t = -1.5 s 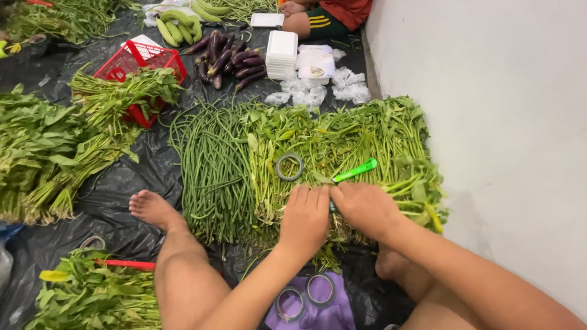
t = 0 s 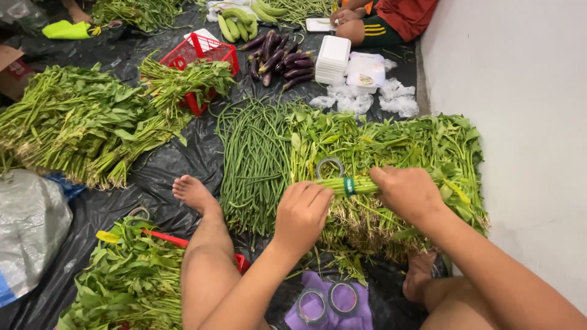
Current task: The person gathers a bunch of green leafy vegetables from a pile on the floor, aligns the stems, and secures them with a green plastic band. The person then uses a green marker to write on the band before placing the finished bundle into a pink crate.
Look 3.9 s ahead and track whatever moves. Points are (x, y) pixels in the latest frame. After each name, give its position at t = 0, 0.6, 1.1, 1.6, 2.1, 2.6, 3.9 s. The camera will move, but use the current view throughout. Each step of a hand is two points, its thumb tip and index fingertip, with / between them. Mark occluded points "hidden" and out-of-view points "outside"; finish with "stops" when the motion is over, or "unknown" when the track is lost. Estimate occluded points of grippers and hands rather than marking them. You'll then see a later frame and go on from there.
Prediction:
banded bunch of leafy greens: (383, 185) (395, 184) (378, 208) (385, 200) (396, 206) (362, 236) (131, 290)
left hand: (333, 190)/(334, 189) (356, 205)/(352, 188) (337, 217)/(333, 213) (339, 220)/(329, 214) (370, 242)/(357, 243) (358, 267)/(352, 275) (153, 288)/(149, 294)
right hand: (389, 178)/(381, 178) (395, 176)/(387, 173) (357, 199)/(359, 203) (379, 190)/(369, 191) (383, 193)/(382, 197) (363, 210)/(363, 204) (183, 219)/(175, 210)

